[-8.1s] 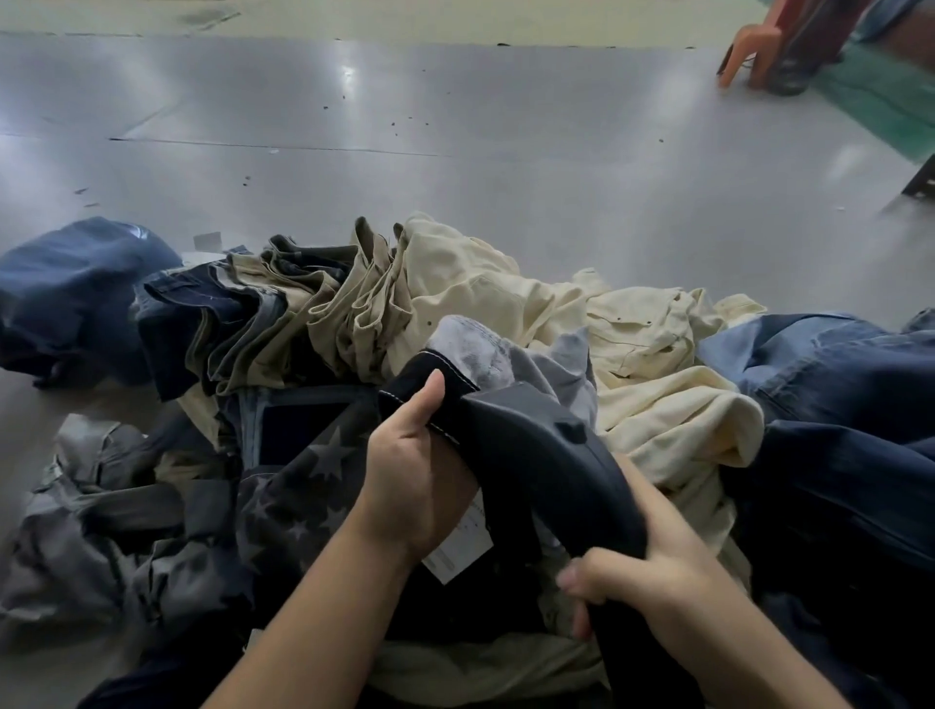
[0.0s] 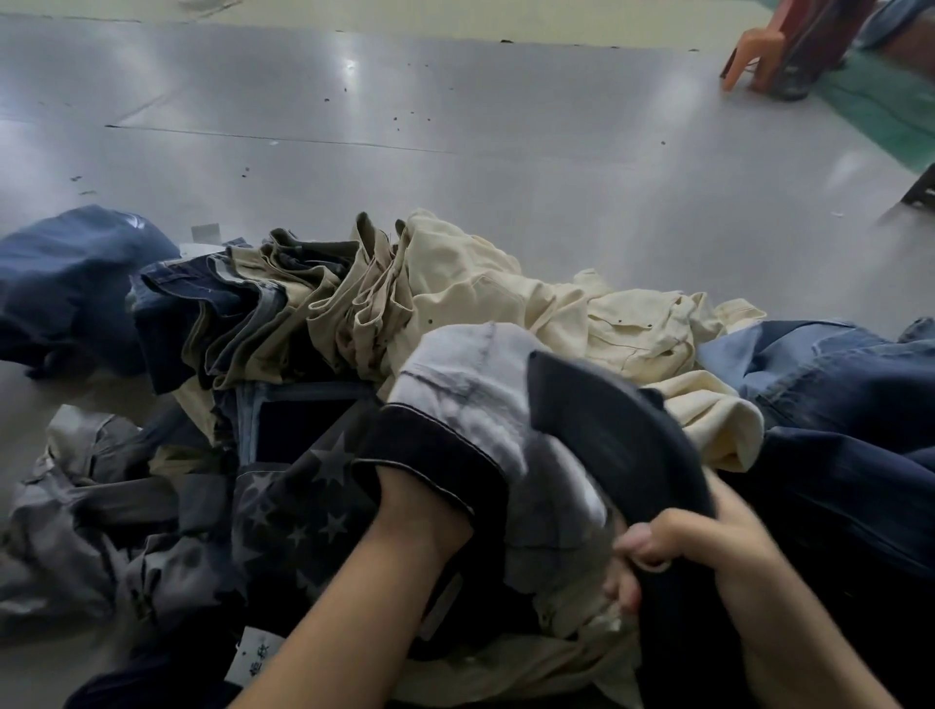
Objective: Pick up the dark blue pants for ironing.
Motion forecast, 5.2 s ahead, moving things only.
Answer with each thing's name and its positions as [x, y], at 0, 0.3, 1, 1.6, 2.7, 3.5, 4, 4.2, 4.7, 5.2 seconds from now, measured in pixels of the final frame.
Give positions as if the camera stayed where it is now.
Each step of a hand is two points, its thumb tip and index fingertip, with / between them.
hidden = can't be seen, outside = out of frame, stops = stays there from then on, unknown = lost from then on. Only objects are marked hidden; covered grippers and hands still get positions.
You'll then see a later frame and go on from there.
black handheld nozzle with hose: [650, 475] [690, 474] [661, 515] [681, 456] [656, 525] [752, 447] [704, 496] [660, 533] [654, 525] [619, 545]
dark gray star-patterned pants: hidden [390, 494] [407, 509] [407, 527] [414, 522] [397, 494] [413, 515] [413, 523] [395, 522] [384, 530]
right hand: [654, 600]/[610, 508] [685, 591]/[627, 465] [663, 628]/[617, 485] [646, 525]/[630, 437] [651, 613]/[622, 511] [723, 535]/[700, 451] [682, 591]/[641, 454] [657, 652]/[614, 500] [655, 649]/[597, 498] [601, 653]/[559, 527]

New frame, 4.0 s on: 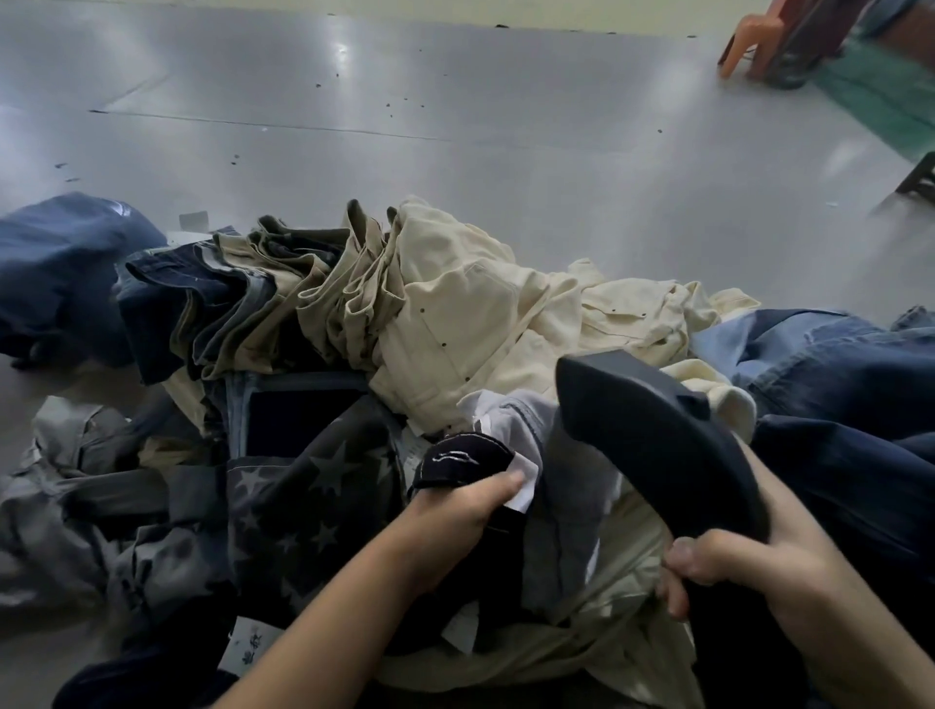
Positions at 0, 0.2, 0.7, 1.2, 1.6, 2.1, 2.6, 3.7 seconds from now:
black handheld nozzle with hose: [694, 482] [649, 520] [643, 512] [608, 532] [709, 462] [626, 445] outside [470, 455]
dark gray star-patterned pants: [402, 504] [402, 512] [384, 512] [373, 519] [408, 511] [382, 511] [723, 287] [718, 296]
dark blue pants: [285, 420] [285, 420] [285, 420] [285, 420] [285, 420] [285, 420] [285, 420] [289, 503]
left hand: [533, 474]/[540, 476] [524, 480]/[535, 498] [513, 509]/[540, 476] [494, 491]/[512, 484] [457, 368]/[441, 368] [479, 507]/[435, 499] [754, 221]/[745, 225] [343, 494]/[345, 477]
right hand: [671, 578]/[631, 441] [645, 639]/[603, 487] [643, 636]/[585, 485] [589, 641]/[547, 515] [654, 516]/[663, 459] [583, 514]/[594, 431] [914, 417]/outside [443, 498]/[455, 446]

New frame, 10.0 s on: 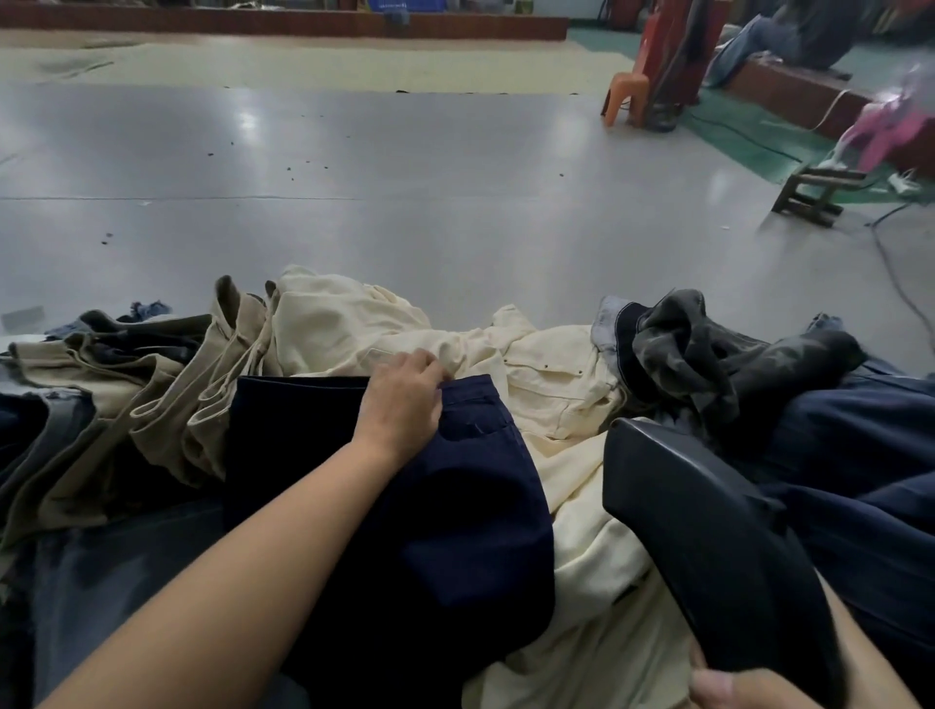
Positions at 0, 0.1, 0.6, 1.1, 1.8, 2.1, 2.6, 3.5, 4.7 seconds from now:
black handheld nozzle with hose: hidden hidden hidden hidden [575, 681] outside [630, 622] [682, 612] [745, 620]
dark blue pants: hidden hidden hidden hidden outside outside outside outside [421, 698]

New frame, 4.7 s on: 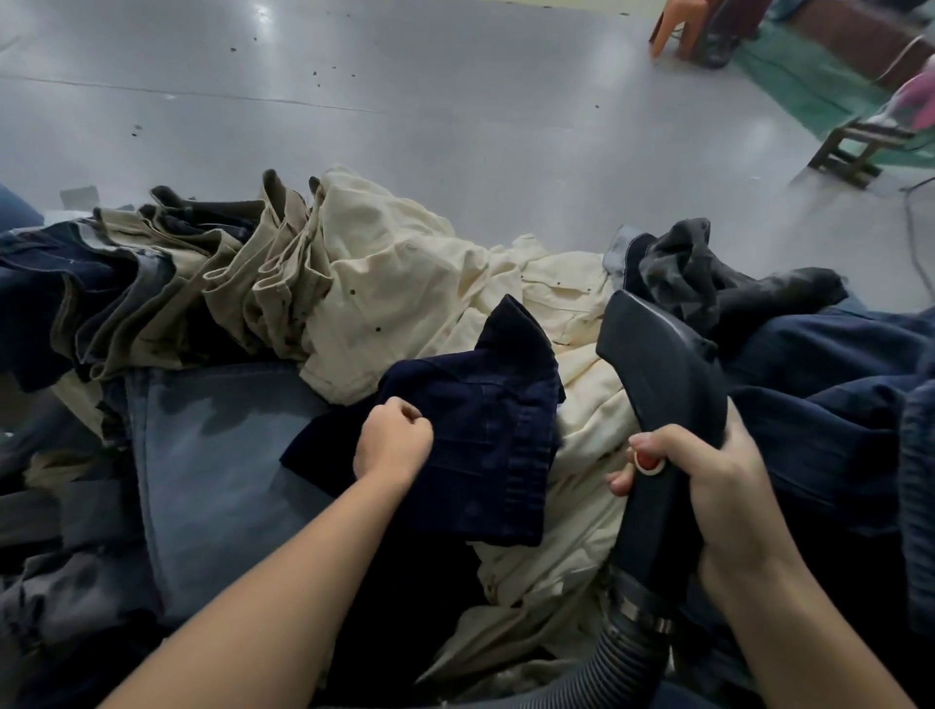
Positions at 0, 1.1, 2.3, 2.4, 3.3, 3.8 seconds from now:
black handheld nozzle with hose: [678, 406] [638, 424] [664, 360] [666, 362] [545, 327] [566, 335]
dark blue pants: [446, 468] [431, 478] [369, 525] [375, 527] [313, 470] [275, 490]
left hand: [415, 418]/[420, 416] [420, 497]/[346, 482] [292, 460]/[291, 436] [288, 451]/[304, 418] [460, 411]/[475, 400] [280, 316]/[391, 318]
right hand: [631, 447]/[647, 410] [604, 456]/[610, 411] [607, 410]/[610, 379] [613, 413]/[614, 376] [493, 391]/[510, 320] [531, 392]/[522, 388]

